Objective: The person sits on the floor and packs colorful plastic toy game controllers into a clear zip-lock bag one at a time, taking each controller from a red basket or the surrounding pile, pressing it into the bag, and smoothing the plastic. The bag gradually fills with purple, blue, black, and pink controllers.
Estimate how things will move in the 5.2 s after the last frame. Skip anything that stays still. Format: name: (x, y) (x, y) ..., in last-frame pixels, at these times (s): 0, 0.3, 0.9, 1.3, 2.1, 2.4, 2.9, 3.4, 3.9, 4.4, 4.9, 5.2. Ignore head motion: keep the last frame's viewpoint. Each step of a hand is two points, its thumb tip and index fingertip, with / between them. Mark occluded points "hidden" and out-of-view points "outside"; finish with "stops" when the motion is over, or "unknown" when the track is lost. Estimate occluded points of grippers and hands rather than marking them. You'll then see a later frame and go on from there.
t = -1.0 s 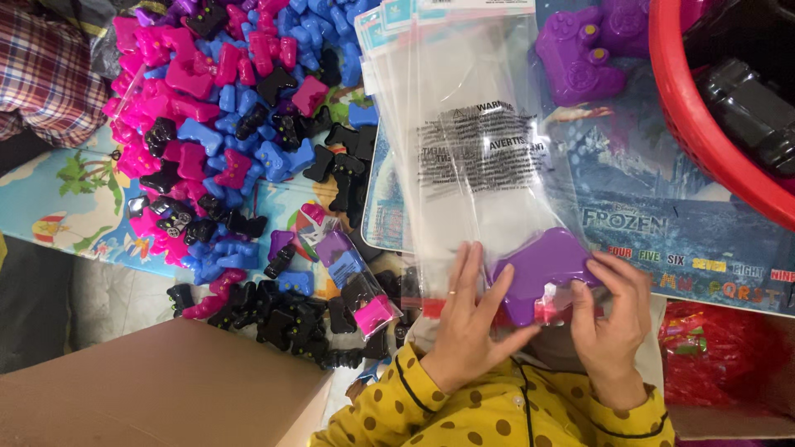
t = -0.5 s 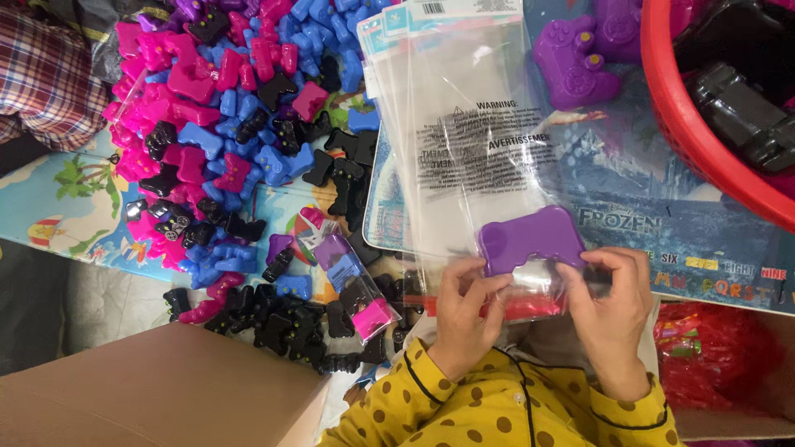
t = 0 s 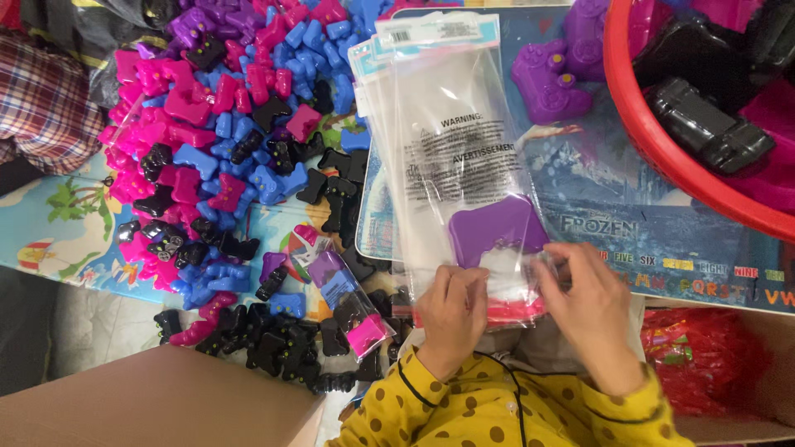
purple toy game controller: (497, 227) (492, 216) (512, 212) stops
blue toy game controller: hidden hidden outside outside (564, 239) (563, 241) (566, 255) (576, 285) (650, 309) (540, 319) (535, 275) (523, 277)
left hand: (482, 281)/(481, 272) (490, 290)/(482, 269) (519, 286)/(521, 241) (519, 286)/(520, 243) (530, 274)/(499, 200) (526, 277)/(495, 204) (528, 294)/(509, 252) (528, 292)/(512, 257) (591, 339)/(572, 272) (500, 274)/(499, 260) (500, 279)/(504, 266) (509, 316)/(474, 256)
right hand: (536, 264)/(549, 245) (628, 267)/(640, 243) outside outside (616, 276)/(589, 251) (613, 278)/(588, 255) (607, 278)/(618, 221) (620, 323)/(642, 261) (607, 333)/(637, 297) (575, 320)/(566, 299) (561, 299)/(552, 274) (544, 294)/(571, 247)

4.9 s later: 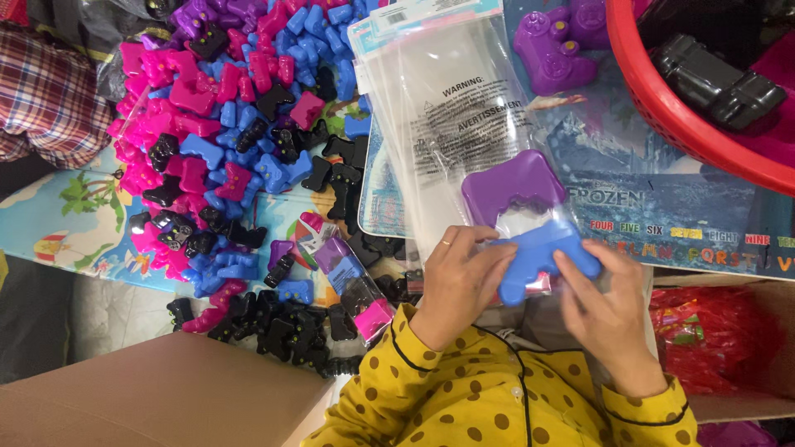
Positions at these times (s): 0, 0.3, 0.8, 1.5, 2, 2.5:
purple toy game controller: (513, 185) (513, 185) (492, 163) stops
blue toy game controller: (542, 255) (529, 256) (509, 221) (508, 213) (501, 217) (501, 217)
black toy game controller: (717, 82) (717, 82) (717, 82) (717, 82) (717, 82) (715, 106)
left hand: (506, 259)/(509, 246) (515, 297)/(478, 236) (493, 256)/(474, 244) (474, 261)/(472, 255) (515, 270)/(496, 251) (582, 293)/(583, 281)
right hand: (569, 280)/(560, 254) (551, 275)/(580, 226) (527, 247)/(559, 245) (542, 247)/(567, 213) (709, 182)/(731, 168) (721, 153)/(778, 105)

